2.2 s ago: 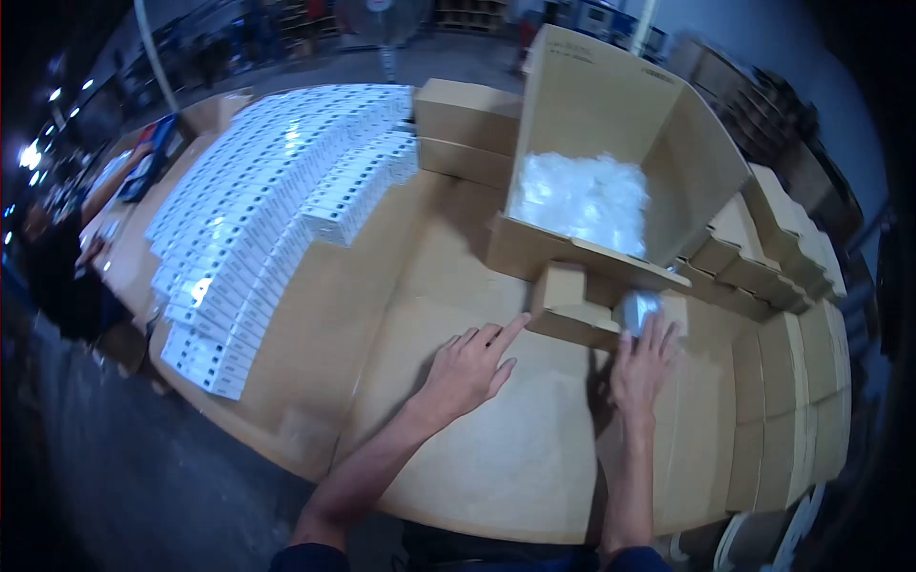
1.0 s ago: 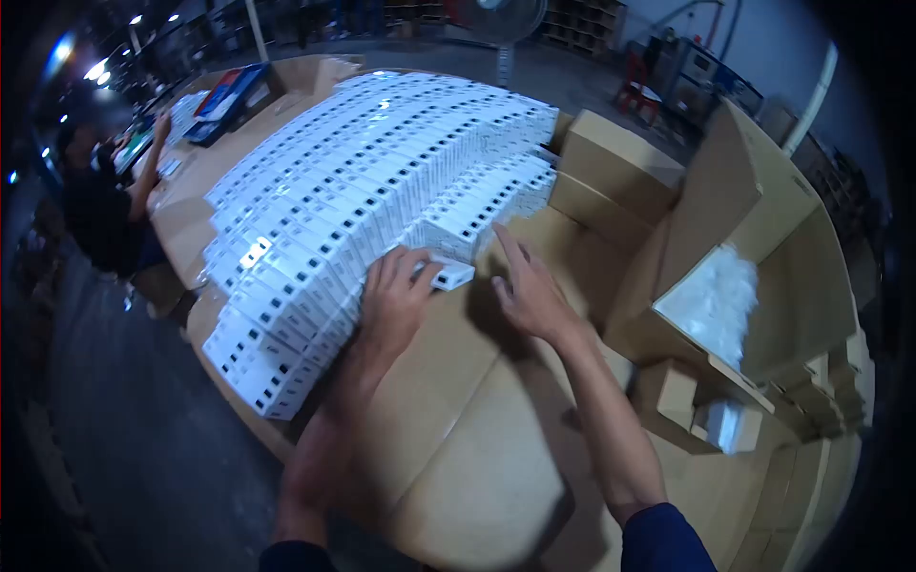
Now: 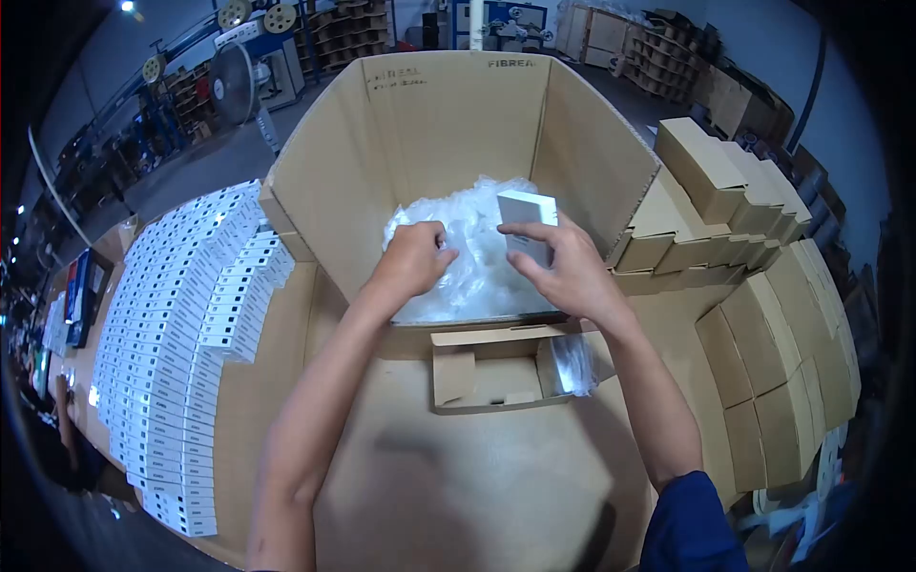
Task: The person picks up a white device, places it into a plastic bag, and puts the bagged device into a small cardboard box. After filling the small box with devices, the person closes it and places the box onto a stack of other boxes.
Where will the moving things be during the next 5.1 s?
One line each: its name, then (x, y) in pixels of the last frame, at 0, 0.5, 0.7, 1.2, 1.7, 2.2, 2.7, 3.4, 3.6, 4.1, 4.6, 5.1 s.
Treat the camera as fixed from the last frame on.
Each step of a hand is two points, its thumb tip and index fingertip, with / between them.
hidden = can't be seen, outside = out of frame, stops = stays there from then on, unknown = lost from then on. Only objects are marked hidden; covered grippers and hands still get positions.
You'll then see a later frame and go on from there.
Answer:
white square device: (528, 229) (535, 271) (561, 342) (549, 482) (548, 471) (543, 487) (539, 496) (545, 494) (558, 490) (526, 502) (508, 512) (486, 490)
clear plastic bag: (449, 250) (499, 333) (511, 433) (481, 516) (500, 543) (490, 522) (503, 541) (480, 526) (485, 534) (507, 542) (500, 544) (482, 537)
left hand: (455, 256)/(434, 247) (480, 314)/(488, 304) (508, 414)/(507, 399) (440, 509)/(432, 482) (479, 542)/(482, 520) (413, 525)/(405, 518) (506, 544)/(505, 546) (506, 560)/(479, 516) (500, 554)/(476, 524) (508, 564)/(488, 530) (499, 559)/(487, 523) (441, 526)/(462, 509)
right hand: (514, 256)/(508, 230) (525, 343)/(534, 321) (541, 435)/(552, 415) (532, 535)/(531, 528) (545, 529)/(537, 515) (523, 541)/(529, 531) (525, 546)/(531, 535) (528, 541)/(536, 531) (551, 539)/(543, 528) (557, 543)/(594, 521) (525, 529)/(542, 512) (527, 522)/(528, 507)

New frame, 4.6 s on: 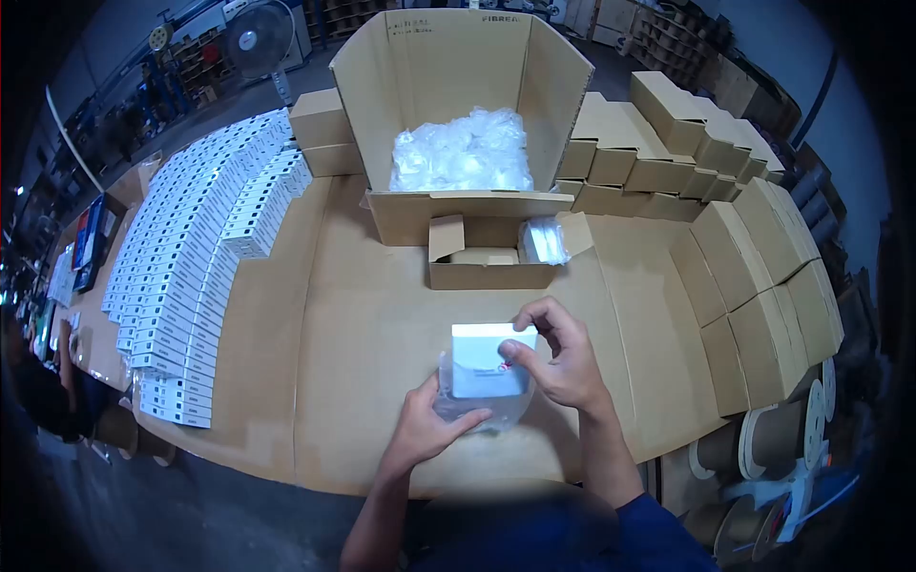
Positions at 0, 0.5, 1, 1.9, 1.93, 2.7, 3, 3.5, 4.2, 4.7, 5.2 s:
white square device: (491, 360) (472, 358) (473, 378) (472, 382) (473, 382) (470, 358) (535, 240) (534, 230) (531, 241) stops
clear plastic bag: (484, 392) (466, 389) (470, 371) (470, 376) (471, 376) (467, 356) (533, 237) (535, 227) (532, 239) stops
left hand: (482, 406)/(472, 372) (429, 374)/(449, 364) (424, 370)/(441, 346) (425, 361)/(439, 348) (425, 361)/(439, 348) (458, 373)/(452, 337) (430, 322)/(423, 269) (432, 315)/(438, 265) (371, 315)/(363, 272) (241, 261)/(227, 232) (236, 269)/(233, 252)
right hand: (504, 344)/(519, 328) (508, 369)/(510, 355) (498, 376)/(504, 344) (488, 394)/(484, 369) (489, 394)/(484, 369) (504, 372)/(500, 357) (552, 270)/(562, 264) (537, 251)/(545, 242) (519, 260)/(522, 241) (284, 249)/(264, 227) (276, 236)/(255, 219)

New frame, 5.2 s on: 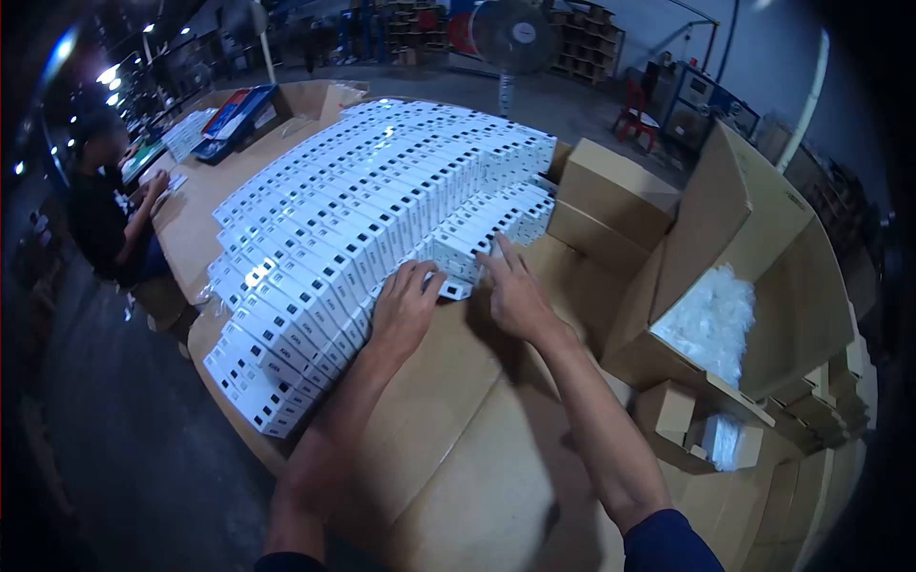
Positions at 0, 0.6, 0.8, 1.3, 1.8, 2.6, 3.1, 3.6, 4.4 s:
white square device: (442, 285) (652, 377) (733, 375) (780, 327) (763, 294) (767, 461) (706, 525) (680, 542) (670, 549)
clear plastic bag: hidden hidden hidden (704, 310) (751, 290) (747, 517) (686, 550) (672, 566) (646, 568)
left hand: (430, 297)/(440, 277) (623, 414)/(651, 397) (719, 382)/(725, 364) (699, 310)/(698, 306) (754, 260)/(748, 251) (759, 503)/(770, 479) (689, 531)/(679, 533) outside (661, 527)/(645, 520)
right hand: (500, 290)/(483, 253) (674, 394)/(661, 352) (745, 392)/(736, 384) (778, 345)/(777, 326) (756, 302)/(761, 293) (773, 492)/(761, 494) (699, 552)/(690, 544) (675, 565)/(667, 560) (660, 571)/outside

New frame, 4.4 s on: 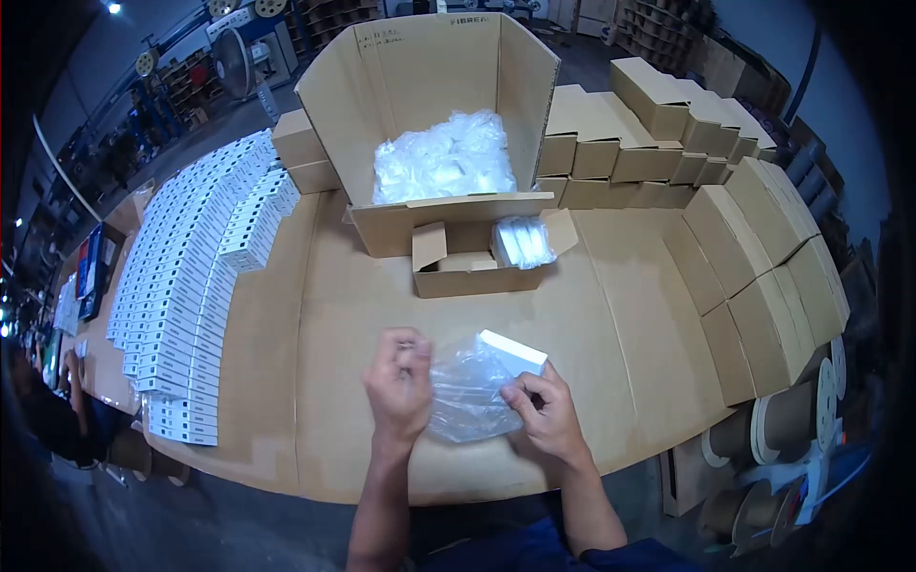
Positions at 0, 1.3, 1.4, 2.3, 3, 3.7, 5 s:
white square device: (510, 365) (503, 336) (507, 332) (455, 348) (464, 360) (468, 369) (523, 244)
clear plastic bag: (469, 392) (486, 396) (482, 393) (466, 391) (463, 354) (463, 361) (518, 240)
left hand: (426, 343)/(415, 345) (492, 412)/(471, 373) (490, 408)/(467, 368) (424, 366)/(437, 346) (410, 355)/(433, 333) (429, 357)/(446, 357) (480, 297)/(469, 263)
right hand: (500, 391)/(508, 394) (535, 352)/(520, 344) (538, 344)/(522, 338) (492, 349)/(493, 306) (509, 348)/(505, 344) (486, 387)/(474, 376) (548, 265)/(551, 252)

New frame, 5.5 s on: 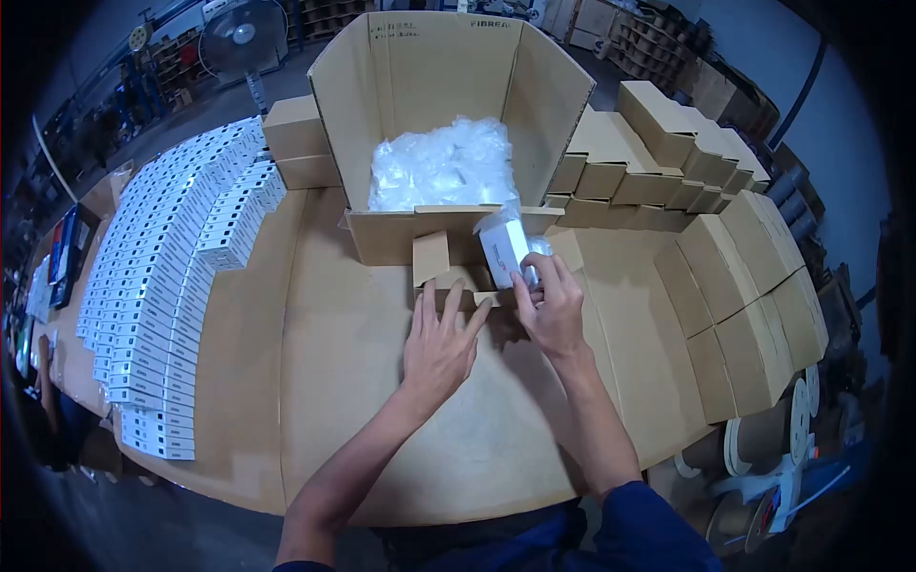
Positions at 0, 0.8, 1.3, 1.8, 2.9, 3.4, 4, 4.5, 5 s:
white square device: (219, 257) (219, 257) (219, 257) (219, 257) (372, 195) (484, 119) (486, 118) (494, 88) (516, 281)
clear plastic bag: hidden hidden hidden hidden hidden (406, 153) (444, 129) (447, 124) (453, 334)
left hand: (471, 339)/(486, 300) (472, 345)/(485, 295) (309, 332)/(297, 303) (222, 275)/(204, 244) (316, 252)/(327, 216) (394, 164)/(394, 166) (427, 98)/(420, 105) (426, 113)/(418, 103) (427, 313)/(433, 308)
right hand: (517, 278)/(524, 263) (508, 283)/(508, 276) (358, 317)/(344, 293) (253, 254)/(232, 233) (391, 206)/(371, 213) (482, 140)/(470, 133) (467, 127)/(475, 136) (481, 113)/(489, 114) (492, 327)/(497, 316)

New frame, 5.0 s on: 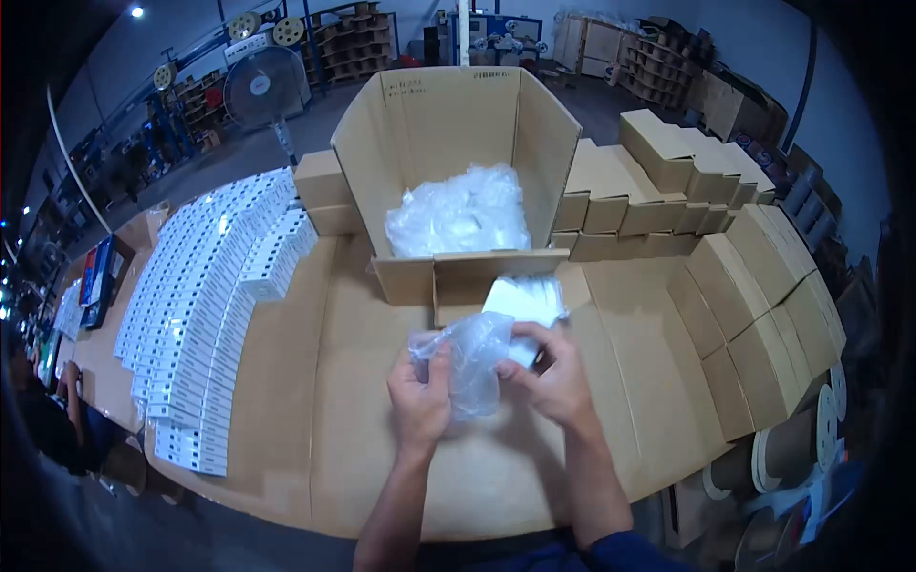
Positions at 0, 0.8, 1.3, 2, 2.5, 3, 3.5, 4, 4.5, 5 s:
white square device: (515, 315) (534, 416) (534, 421) (553, 373) (527, 407) (507, 414) (481, 408) (488, 425) stops
clear plastic bag: (462, 362) (499, 440) (486, 412) (502, 440) (500, 440) (499, 443) (478, 438) (486, 421) stops
left hand: (439, 344)/(445, 340) (495, 430)/(488, 421) (476, 439)/(423, 380) (509, 460)/(486, 424) (504, 460)/(483, 426) (506, 459)/(489, 423) (449, 426)/(456, 404) (445, 424)/(460, 401) (460, 413)/(473, 411) (438, 411)/(446, 401)
right hand: (495, 355)/(502, 346) (514, 436)/(522, 429) (513, 440)/(518, 436) (566, 395)/(605, 368) (543, 407)/(563, 383) (521, 399)/(532, 386) (517, 417)/(510, 410) (530, 408)/(526, 407) (525, 405)/(523, 396) (499, 438)/(494, 417)

